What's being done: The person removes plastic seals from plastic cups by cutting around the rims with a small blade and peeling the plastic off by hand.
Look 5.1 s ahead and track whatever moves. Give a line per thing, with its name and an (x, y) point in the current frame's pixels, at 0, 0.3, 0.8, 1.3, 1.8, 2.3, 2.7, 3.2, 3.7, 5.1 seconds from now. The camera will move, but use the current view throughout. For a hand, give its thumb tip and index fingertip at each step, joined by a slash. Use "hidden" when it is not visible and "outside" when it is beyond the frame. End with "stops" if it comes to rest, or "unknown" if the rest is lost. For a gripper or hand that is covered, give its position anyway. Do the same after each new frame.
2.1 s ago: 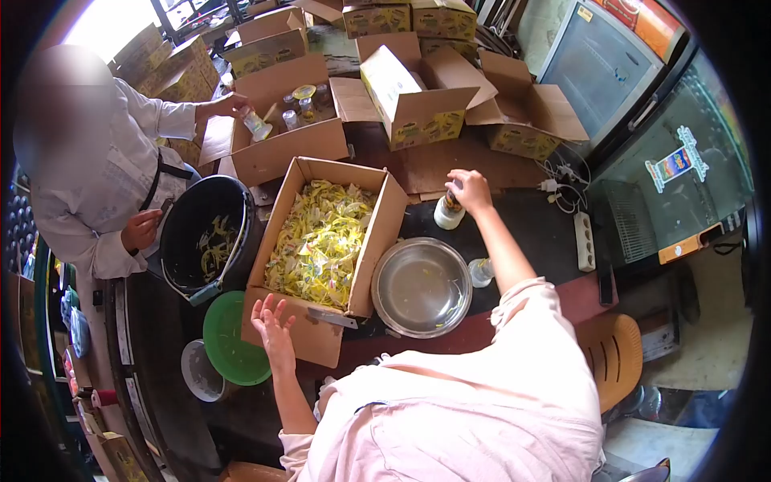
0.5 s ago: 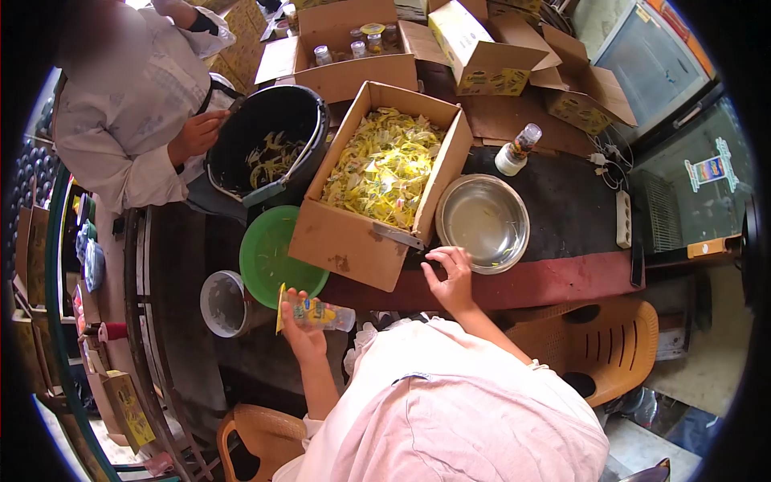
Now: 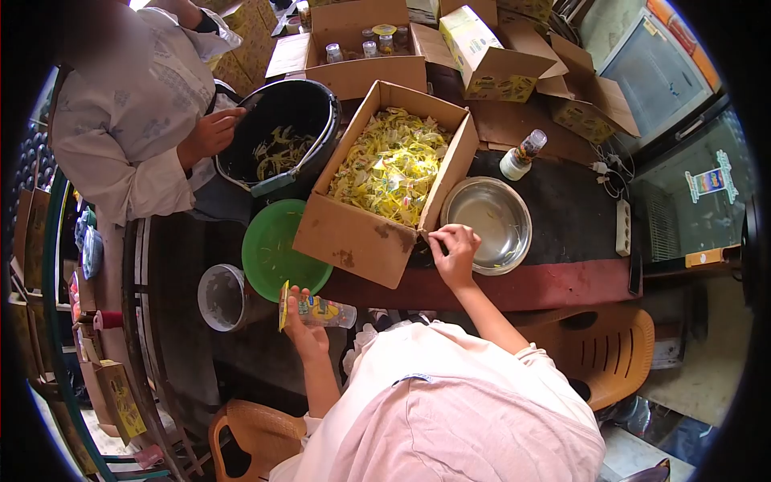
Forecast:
clear plastic cup with yellow lemon seal: (316, 311) (316, 312) (314, 295) (282, 223) (258, 123) (281, 132) (279, 130) (270, 132) (260, 135) (258, 130)
small metal blade: (417, 231) (419, 218) (475, 264) (434, 237) (422, 174) (297, 119) (288, 119) (290, 127) (288, 104) (272, 128)
left hand: (288, 300)/(287, 287) (291, 302)/(286, 288) (302, 285)/(286, 268) (323, 232)/(262, 191) (289, 132)/(250, 106) (301, 148)/(273, 112) (298, 146)/(255, 111) unknown
right hand: (430, 241)/(432, 236) (432, 228)/(432, 228) (486, 268)/(485, 264) (433, 253)/(431, 241) (419, 194)/(421, 189) (321, 125)/(297, 110) (311, 122)/(282, 114) (317, 127)/(289, 125) (305, 108)/(288, 98) (294, 138)/(270, 127)

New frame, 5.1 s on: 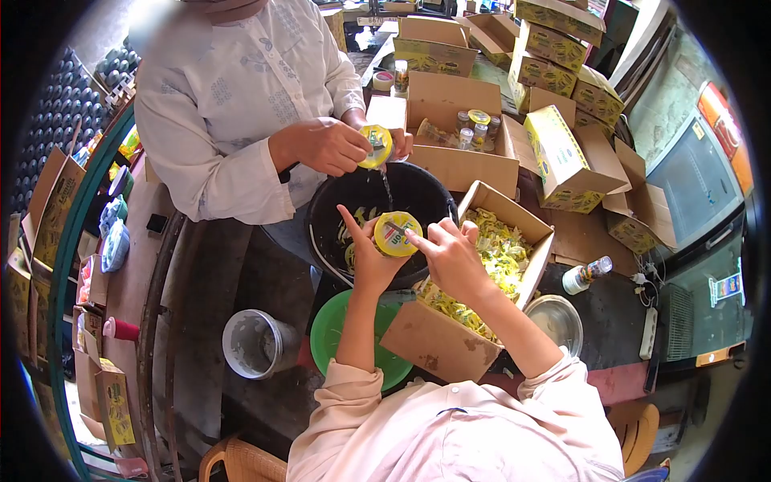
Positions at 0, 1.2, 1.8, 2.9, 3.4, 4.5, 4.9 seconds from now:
clear plastic cup with yellow lemon seal: (396, 235) (396, 241) (348, 238) (351, 230) (370, 237) (383, 246) (381, 248)
small metal blade: (401, 230) (523, 309) (562, 372) (597, 356) (599, 350) (592, 332) (585, 320)
left hand: (413, 247)/(337, 206) (411, 252)/(385, 218) (387, 233)/(397, 212) (378, 227)/(373, 224) (372, 246)/(371, 220) (397, 252)/(383, 241) (387, 255)/(377, 245)
right hand: (432, 255)/(409, 235) (530, 322)/(528, 304) (555, 383)/(559, 367) (589, 366)/(593, 353) (591, 363)/(594, 352) (586, 351)/(587, 339) (580, 339)/(582, 328)

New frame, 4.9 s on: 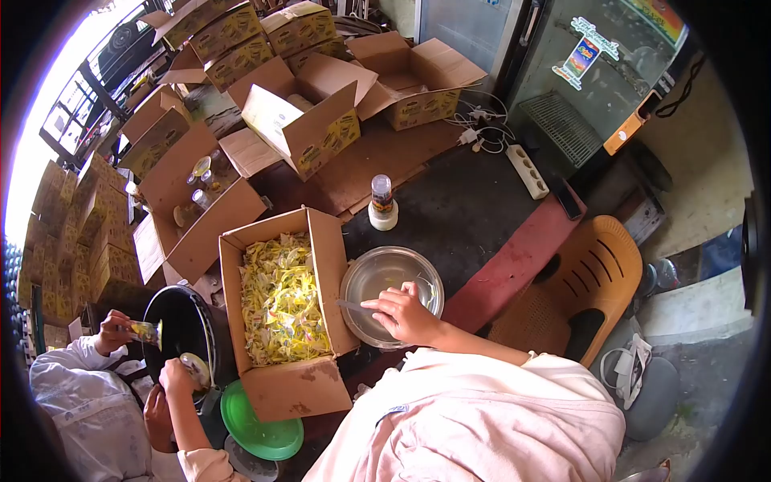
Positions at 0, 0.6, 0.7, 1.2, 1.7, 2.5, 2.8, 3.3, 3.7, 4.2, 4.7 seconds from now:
clear plastic cup with yellow lemon seal: (190, 372) (193, 366) (196, 373) (191, 366) (172, 351) (252, 408) (252, 407) (274, 412) (261, 424) (260, 409) (261, 411)
small metal blade: (353, 306) (353, 308) (355, 311) (382, 349) (367, 372) (320, 385) stops
left hand: (197, 374)/(188, 371) (204, 378)/(191, 372) (204, 380)/(190, 374) (205, 384)/(187, 375) (192, 362)/(154, 343) (274, 417)/(243, 396) (276, 416)/(243, 396) (299, 416)/(267, 401) (282, 426)/(249, 416) (281, 412)/(243, 400) (281, 415)/(244, 404)
right hand: (375, 317)/(364, 309) (373, 319)/(362, 310) (377, 322)/(366, 312) (400, 347)/(389, 339) (387, 365)/(383, 348) (337, 362)/(353, 327) (320, 336)/(346, 314) (345, 359)/(344, 331) (339, 367)/(344, 355) (277, 387)/(270, 380) (249, 383)/(210, 363)

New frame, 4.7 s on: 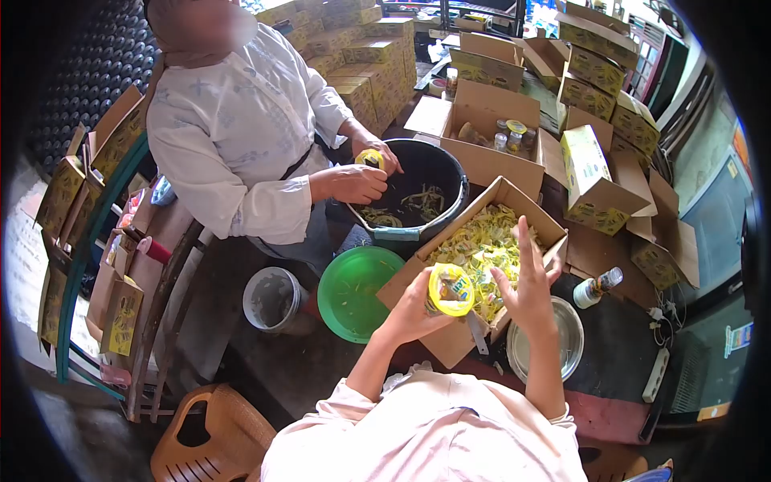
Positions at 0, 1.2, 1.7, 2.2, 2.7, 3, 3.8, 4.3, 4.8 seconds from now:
clear plastic cup with yellow lemon seal: (448, 293) (452, 306) (472, 291) (468, 284) (459, 285) (468, 285) (472, 296) (466, 281) (467, 266)
left hand: (454, 314)/(446, 274) (462, 325)/(459, 300) (486, 305)/(481, 280) (474, 305)/(460, 259) (480, 295)/(470, 258) (477, 295)/(471, 263) (475, 314)/(478, 284) (472, 301)/(474, 269) (485, 280)/(477, 253)
right hand: (497, 268)/(517, 223) (459, 295)/(470, 294) (479, 262)/(491, 276) (478, 267)/(491, 279) (479, 278)/(487, 288) (483, 286)/(488, 295) (475, 290)/(488, 282) (476, 263)/(483, 266) (492, 226)/(493, 241)

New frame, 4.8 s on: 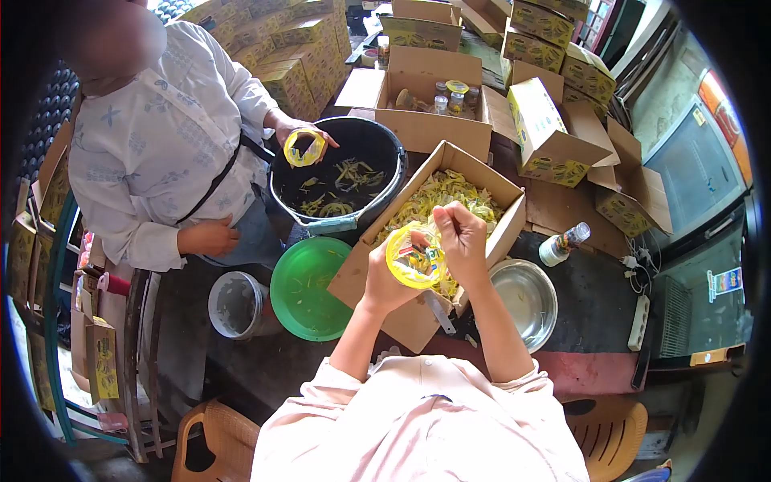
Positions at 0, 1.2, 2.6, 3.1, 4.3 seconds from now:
clear plastic cup with yellow lemon seal: (413, 257) (359, 242) (393, 256) (401, 245) (383, 236)
left hand: (436, 269)/(424, 240) (378, 253)/(354, 221) (407, 274)/(401, 245) (413, 254)/(401, 228) (399, 245)/(382, 216)
right hand: (436, 208)/(439, 224) (461, 203)/(463, 194) (397, 236)/(408, 239) (428, 206)/(432, 222) (394, 217)/(401, 208)

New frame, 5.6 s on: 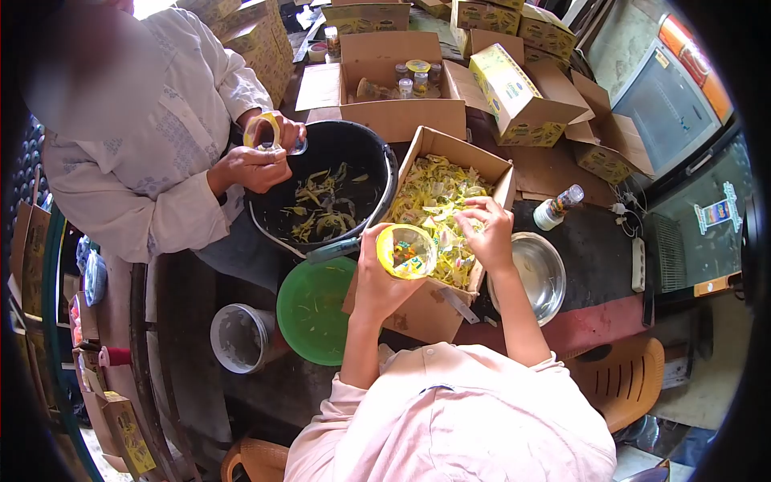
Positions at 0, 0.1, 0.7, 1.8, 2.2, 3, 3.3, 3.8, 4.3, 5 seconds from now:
clear plastic cup with yellow lemon seal: (406, 253) (407, 253) (409, 250) (423, 266) (418, 260) (422, 238) (422, 243) (416, 243) (453, 272) (426, 307)
left hand: (423, 263)/(397, 230) (425, 265)/(396, 231) (424, 268)/(402, 233) (443, 284)/(426, 251) (441, 279)/(420, 243) (427, 264)/(413, 220) (432, 242)/(413, 213) (436, 260)/(419, 214) (462, 290)/(454, 221) (443, 320)/(404, 292)
right hand: (458, 217)/(459, 212) (458, 217)/(460, 211) (458, 232)/(457, 210) (418, 247)/(428, 242) (418, 244)/(438, 238) (431, 227)/(449, 236) (431, 243)/(444, 253) (436, 260)/(458, 276) (471, 274)/(489, 265) (466, 305)/(473, 297)

